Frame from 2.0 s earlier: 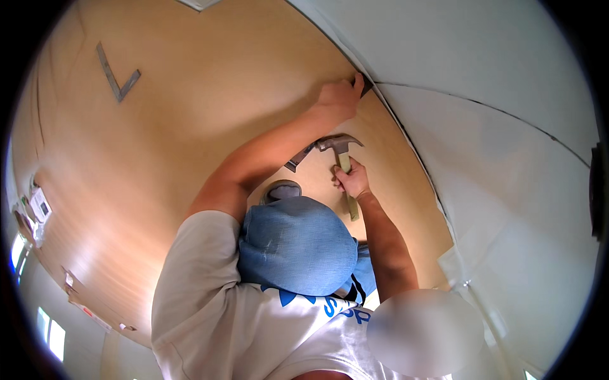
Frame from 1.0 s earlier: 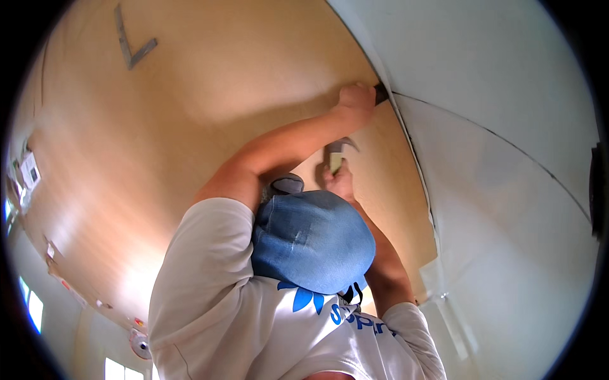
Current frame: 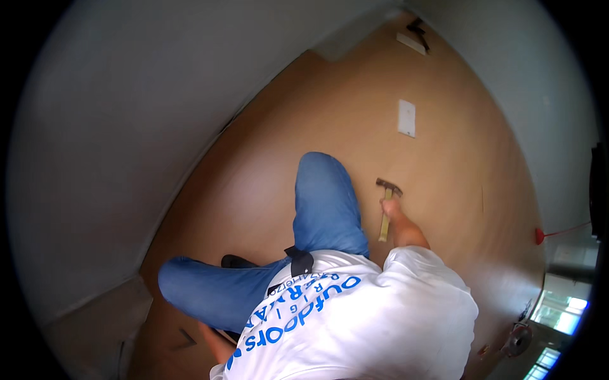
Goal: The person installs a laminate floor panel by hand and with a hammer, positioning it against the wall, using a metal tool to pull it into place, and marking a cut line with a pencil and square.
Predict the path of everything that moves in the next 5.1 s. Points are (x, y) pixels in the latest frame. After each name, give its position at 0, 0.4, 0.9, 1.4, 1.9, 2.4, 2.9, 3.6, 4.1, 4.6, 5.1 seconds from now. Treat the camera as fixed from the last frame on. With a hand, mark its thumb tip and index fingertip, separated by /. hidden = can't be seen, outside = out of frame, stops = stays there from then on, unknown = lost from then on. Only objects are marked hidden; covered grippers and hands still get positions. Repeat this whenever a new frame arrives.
claw hammer with yellowish handle: (387, 199) (354, 225) (381, 224) (435, 193) (406, 140) (401, 130) (384, 96) (381, 162) stops
black pull bar with white sticker: (225, 336) (234, 285) (254, 204) (278, 128) (278, 128) (288, 112) (320, 101) stops
red pencil: hidden hidden hidden hidden hidden (245, 319) (245, 319) (245, 319) (222, 313) (233, 304) (227, 302)
metal L-shaped square: (189, 342) (189, 342) (189, 342) (189, 342) (189, 342) (189, 342) (189, 342) (189, 342) (189, 342) (161, 353) (192, 221)
left hand: (208, 268)/(203, 271) (187, 217)/(173, 217) (246, 137)/(225, 135) (290, 82)/(278, 76) (279, 70)/(272, 57) (302, 83)/(294, 83) (371, 306)/(363, 313) (253, 309)/(254, 315) (236, 314)/(237, 319) (243, 307)/(242, 312) (240, 303)/(238, 307)
right hand: (381, 200)/(383, 205) (351, 233)/(356, 232) (381, 231)/(386, 232) (426, 181)/(432, 186) (388, 128)/(401, 139) (385, 126)/(400, 131) (360, 102)/(357, 86) (364, 133)/(358, 123) (187, 264)/(180, 260) (167, 315)/(163, 318) (235, 179)/(229, 180)

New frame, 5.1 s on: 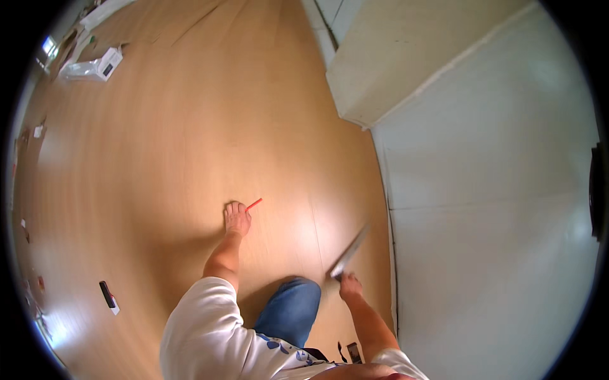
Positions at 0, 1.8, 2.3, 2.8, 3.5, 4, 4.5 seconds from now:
red pencil: (252, 204) hidden outside outside (289, 374) outside outside
metal L-shaped square: (344, 260) outside outside outside outside outside outside
right hand: (342, 286)/(343, 279) outside outside outside outside outside outside

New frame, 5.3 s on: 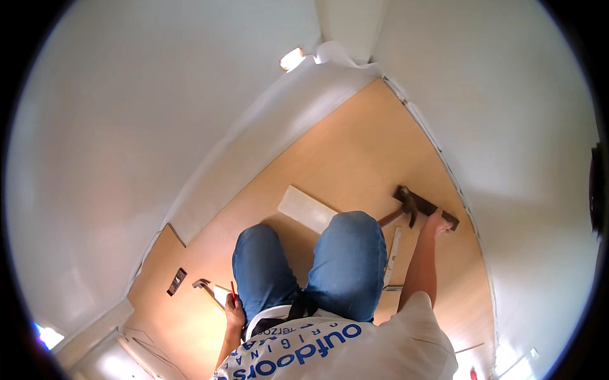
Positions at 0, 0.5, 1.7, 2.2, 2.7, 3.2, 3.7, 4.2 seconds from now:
red pencil: (233, 292) (237, 294) (273, 367) (234, 339) (229, 308) (228, 303) (221, 307) (232, 317)
plain dark metal pull bar: (425, 207) (409, 216) (409, 216) (409, 216) (409, 216) (409, 216) hidden hidden
laminate floor plank: (452, 377) (452, 377) (452, 377) (452, 377) (452, 377) (452, 377) (379, 331) (374, 336)
left hand: (236, 299)/(237, 299) (239, 300)/(242, 300) (277, 365)/(280, 362) (233, 338)/(232, 337) (293, 336)/(293, 334) (334, 319)/(336, 317) (334, 336)/(335, 338) (333, 327)/(336, 325)
right hand: (438, 205)/(441, 215) (324, 220)/(319, 205) (271, 132)/(269, 125) (225, 322)/(219, 327) (235, 308)/(233, 303) (232, 302)/(232, 299) (226, 306)/(227, 303) (232, 318)/(234, 316)

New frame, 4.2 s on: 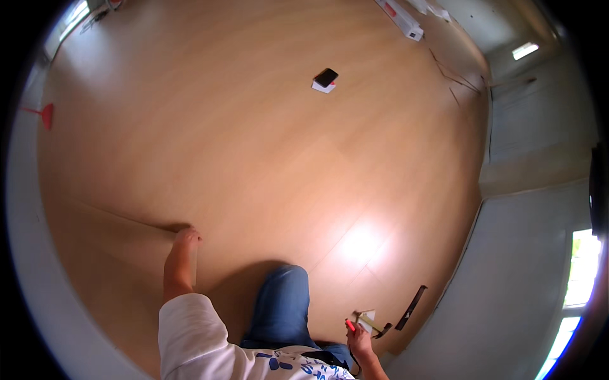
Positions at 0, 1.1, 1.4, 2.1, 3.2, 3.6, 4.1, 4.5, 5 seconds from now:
red pencil: (350, 326) (381, 357) outside outside outside outside outside outside outside
laminate floor plank: (138, 245) (279, 318) (309, 337) (343, 366) (333, 344) (316, 378) outside outside outside
left hand: (201, 240)/(197, 239) (233, 268)/(223, 261) (292, 278)/(273, 271) (372, 353)/(377, 344) (364, 289)/(358, 278) (377, 252)/(374, 249) (420, 290)/(428, 280) (434, 346)/(439, 338) (415, 357)/(417, 352)
right hand: (350, 328)/(347, 324) (367, 357)/(361, 357) (376, 377)/(373, 374) outside outside outside outside outside outside

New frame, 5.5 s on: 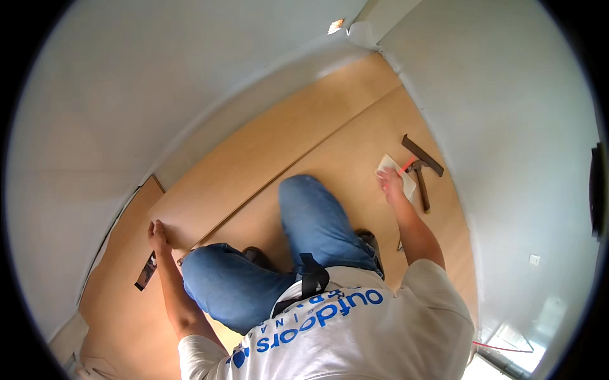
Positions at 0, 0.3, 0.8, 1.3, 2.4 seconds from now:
red pencil: (406, 165) (415, 177) (347, 137) (250, 154) (174, 185)
laminate floor plank: (276, 147) (281, 152) (253, 173) (225, 196) (209, 220)
left hand: (157, 223)/(154, 220) (171, 213)/(168, 214) (170, 220)/(169, 223) (166, 223)/(165, 226) (163, 223)/(162, 228)
right hand: (388, 168)/(381, 169) (400, 174)/(394, 176) (336, 147)/(333, 150) (240, 167)/(239, 167) (166, 198)/(167, 196)

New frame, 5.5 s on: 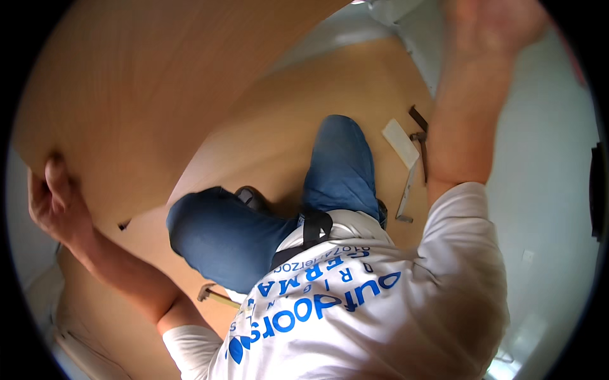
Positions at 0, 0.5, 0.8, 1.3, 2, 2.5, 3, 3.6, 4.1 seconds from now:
red pencil: hidden (409, 108) (370, 125) (408, 191) (419, 203) (393, 169) (363, 134) (358, 129) (358, 129)
metal L-shaped square: (404, 199) (404, 199) (404, 199) (410, 187) (427, 181) (344, 71) (302, 85) (308, 80) (310, 81)
laminate floor plank: (152, 85) (245, 130) (236, 134) (236, 124) stops
left hand: (55, 154)/(54, 142) (166, 168)/(152, 179) (172, 166)/(159, 172) (152, 166)/(148, 158) (148, 222)/(144, 213) (325, 129)/(327, 109) (309, 122)/(309, 106) (311, 112)/(312, 93) (313, 112)/(313, 94)

